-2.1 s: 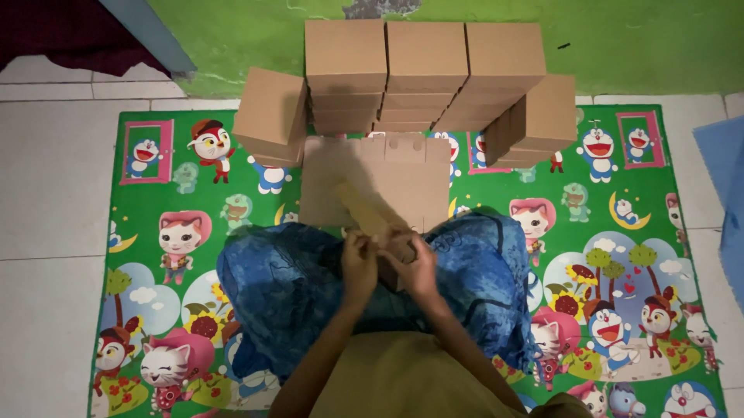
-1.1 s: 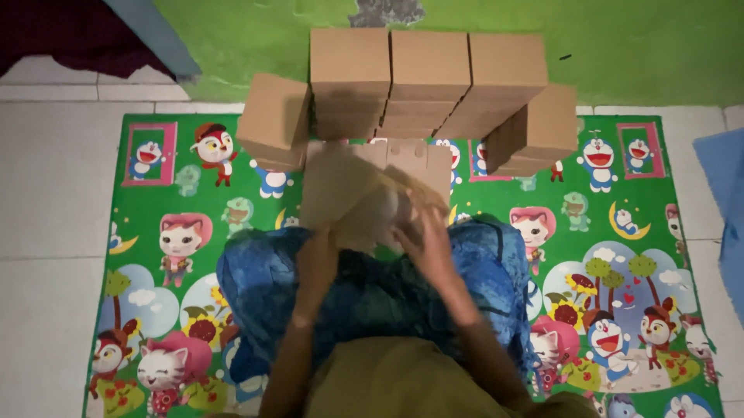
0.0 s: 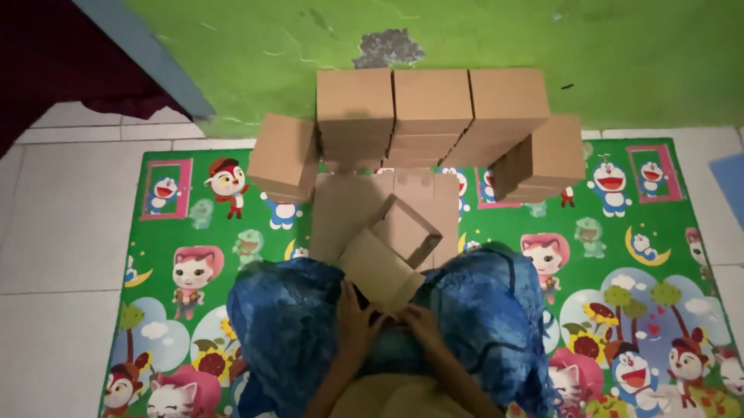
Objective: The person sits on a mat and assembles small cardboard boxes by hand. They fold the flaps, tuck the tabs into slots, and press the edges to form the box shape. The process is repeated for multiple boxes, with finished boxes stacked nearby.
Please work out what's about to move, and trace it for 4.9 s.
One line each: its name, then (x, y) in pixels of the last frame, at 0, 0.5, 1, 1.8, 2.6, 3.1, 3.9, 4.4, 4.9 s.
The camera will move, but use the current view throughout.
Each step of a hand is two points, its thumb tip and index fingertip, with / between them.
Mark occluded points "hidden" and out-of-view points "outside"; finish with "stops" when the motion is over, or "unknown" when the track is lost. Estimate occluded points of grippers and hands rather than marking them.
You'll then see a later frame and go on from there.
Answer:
small brown cardboard box: (391, 253) (395, 249) (381, 234) (370, 255) (387, 263) (415, 221) (415, 254) (402, 246) (396, 231)
left hand: (384, 317)/(379, 309) (396, 318)/(400, 306) (380, 287)/(380, 282) (386, 307)/(380, 305) (402, 324)/(402, 319) (427, 321)/(428, 307) (377, 255)/(374, 242) (385, 243)/(355, 225) (385, 247)/(360, 236)
right hand: (403, 315)/(399, 313) (412, 307)/(406, 304) (419, 298)/(411, 293) (397, 302)/(393, 302) (413, 304)/(411, 304) (455, 249)/(450, 238) (435, 226)/(452, 203) (426, 226)/(423, 199) (420, 235)/(431, 217)

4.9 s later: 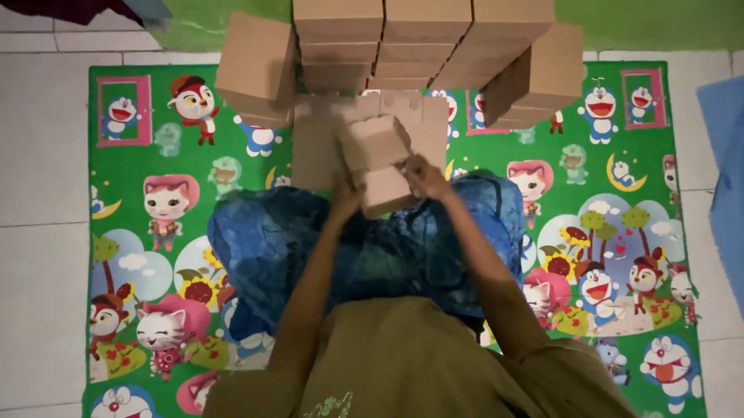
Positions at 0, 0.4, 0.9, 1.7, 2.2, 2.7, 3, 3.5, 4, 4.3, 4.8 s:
small brown cardboard box: (378, 165) (371, 167) (371, 172) (365, 153) (364, 171) (371, 180) (367, 185) (250, 72) (230, 55) (243, 57) (250, 48)
left hand: (366, 181)/(340, 170) (351, 190)/(346, 179) (358, 218)/(344, 194) (336, 131)/(331, 118) (344, 187)/(344, 169) (352, 203)/(341, 187) (352, 193)/(335, 187) (246, 97)/(205, 88) (211, 73)/(187, 65) (220, 75)/(196, 59) (275, 129)/(202, 127)
right hand: (404, 169)/(415, 150) (402, 183)/(406, 162) (406, 216)/(400, 176) (404, 130)/(401, 103) (402, 187)/(392, 166) (405, 219)/(396, 192) (403, 219)/(400, 192) (404, 216)/(401, 200) (402, 215)/(401, 205) stops

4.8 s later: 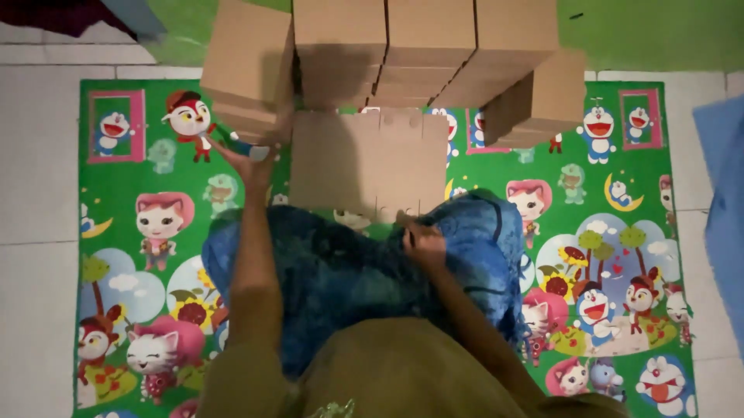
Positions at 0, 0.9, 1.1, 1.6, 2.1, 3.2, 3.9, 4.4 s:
flat die-cut cardboard box blank: (369, 164) (369, 164) (369, 164) (383, 181) (386, 170) (398, 163) (383, 165) (383, 165)
left hand: (279, 140)/(204, 136) (302, 142)/(246, 132) (296, 134)/(244, 136) (347, 198)/(298, 177) (367, 216)/(348, 174) (341, 189)/(311, 169) (317, 347)/(323, 342) (287, 316)/(292, 309)
right hand: (406, 231)/(407, 226) (405, 230)/(408, 236) (406, 233)/(409, 237) (413, 241)/(414, 236) (506, 341)/(523, 324) (473, 214)/(467, 201) (659, 386)/(658, 376) (593, 265)/(592, 254)

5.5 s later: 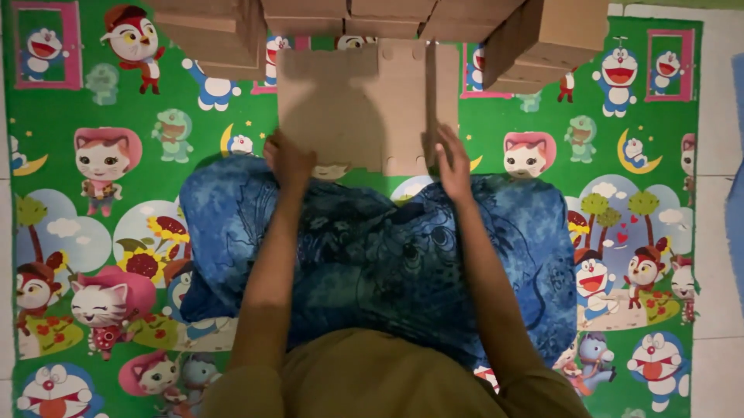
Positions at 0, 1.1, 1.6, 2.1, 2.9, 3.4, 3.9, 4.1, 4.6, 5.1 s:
flat die-cut cardboard box blank: (363, 109) (361, 106) (363, 102) (357, 97) (340, 87) (337, 102) (338, 104) (335, 97) (329, 91) (330, 97)
left hand: (313, 151)/(277, 125) (403, 162)/(369, 110) (402, 151)/(371, 107) (354, 112)/(362, 105) (340, 147)/(347, 102) (349, 126)/(345, 111) (347, 127)/(346, 109) (337, 153)/(349, 108) (339, 121)/(342, 100) (325, 120)/(324, 105)
right hand: (435, 147)/(440, 128) (408, 77)/(408, 56) (411, 146)/(427, 121) (393, 126)/(395, 102) (361, 107)/(355, 86) (359, 71)/(345, 48) (357, 62)/(348, 43) (359, 103)/(350, 79) (355, 162)/(339, 147) (351, 177)/(333, 161)

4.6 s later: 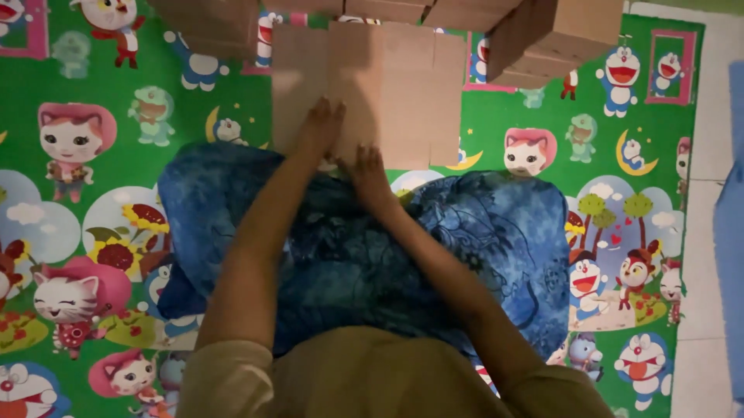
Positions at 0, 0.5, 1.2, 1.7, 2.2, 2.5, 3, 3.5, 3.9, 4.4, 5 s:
flat die-cut cardboard box blank: (328, 95) (329, 103) (337, 113) (348, 114) (350, 111) (351, 112) (354, 112) (362, 107) (359, 108) (364, 99) (368, 97)
left hand: (336, 126)/(341, 105) (322, 126)/(322, 110) (374, 173)/(372, 140) (297, 142)/(259, 124) (314, 161)/(283, 123) (312, 161)/(283, 123) (315, 159)/(301, 126) (299, 137)/(300, 73) (300, 107)/(299, 77) (308, 135)/(279, 115) (306, 131)/(293, 128)
right hand: (352, 172)/(336, 156) (347, 188)/(329, 171) (388, 164)/(409, 137) (398, 170)/(415, 151) (391, 167)/(405, 146) (390, 169)/(405, 146) (388, 170)/(404, 147) (409, 162)/(401, 138) (404, 120)/(401, 120) (404, 116)/(403, 120) (426, 152)/(445, 115)

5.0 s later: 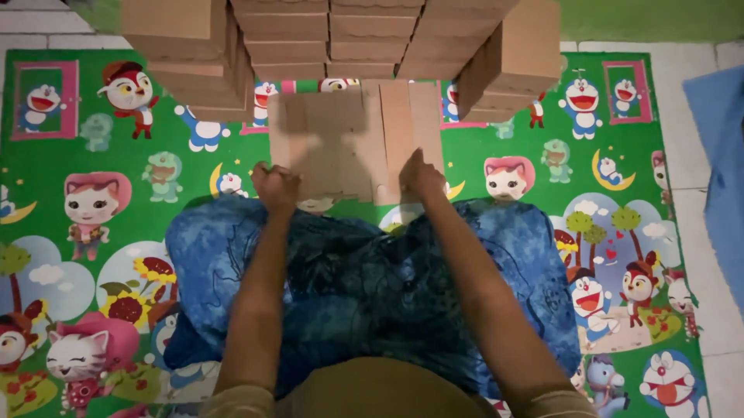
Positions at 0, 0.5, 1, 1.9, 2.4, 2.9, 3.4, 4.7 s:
flat die-cut cardboard box blank: (349, 144) (347, 145) (367, 146) (374, 151) (383, 147) (382, 140) (381, 137) (349, 146)
left hand: (297, 180)/(285, 178) (305, 174)/(288, 174) (330, 159)/(333, 144) (375, 167)/(377, 142) (369, 125)/(375, 103) (384, 185)/(369, 174) (336, 202)/(341, 180) (347, 218)/(343, 192)
right hand: (407, 186)/(419, 152) (407, 184)/(422, 151) (410, 174)/(412, 168) (393, 164)/(384, 146) (392, 157)/(400, 150) (395, 158)/(397, 137) (400, 165)/(395, 146) (421, 185)/(420, 179)

